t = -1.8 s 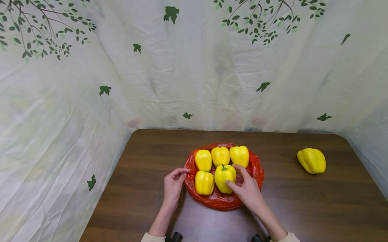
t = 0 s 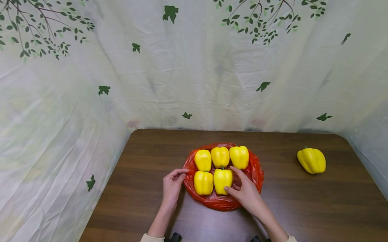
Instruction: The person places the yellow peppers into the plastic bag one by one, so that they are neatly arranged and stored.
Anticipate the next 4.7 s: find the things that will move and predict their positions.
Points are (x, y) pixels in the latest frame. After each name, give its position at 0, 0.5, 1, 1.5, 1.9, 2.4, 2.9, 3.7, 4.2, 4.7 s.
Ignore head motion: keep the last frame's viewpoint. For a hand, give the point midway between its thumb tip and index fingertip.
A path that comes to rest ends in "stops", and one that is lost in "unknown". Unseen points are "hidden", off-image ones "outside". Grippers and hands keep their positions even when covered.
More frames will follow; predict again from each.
right hand: (221, 176) (225, 178) (237, 179) (255, 179) (272, 177) (288, 172) (299, 164) (307, 153) (309, 152) (310, 154)

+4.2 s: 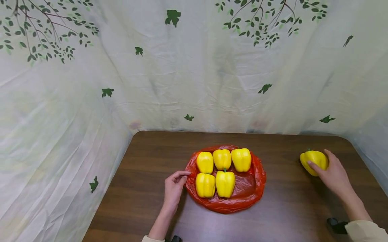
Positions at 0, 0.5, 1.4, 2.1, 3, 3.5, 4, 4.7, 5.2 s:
yellow bell pepper: (314, 163) (315, 163) (313, 166) (303, 166) (293, 167) (286, 166) (275, 167) (259, 170) (250, 172)
right hand: (312, 155) (313, 157) (312, 162) (302, 163) (295, 165) (288, 164) (276, 163) (260, 166) (250, 167)

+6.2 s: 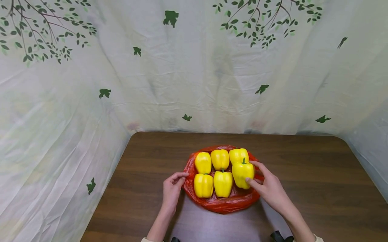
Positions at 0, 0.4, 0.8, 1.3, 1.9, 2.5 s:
yellow bell pepper: (243, 175) (244, 177) (245, 181) (244, 184) stops
right hand: (241, 169) (242, 172) (242, 175) (241, 179) stops

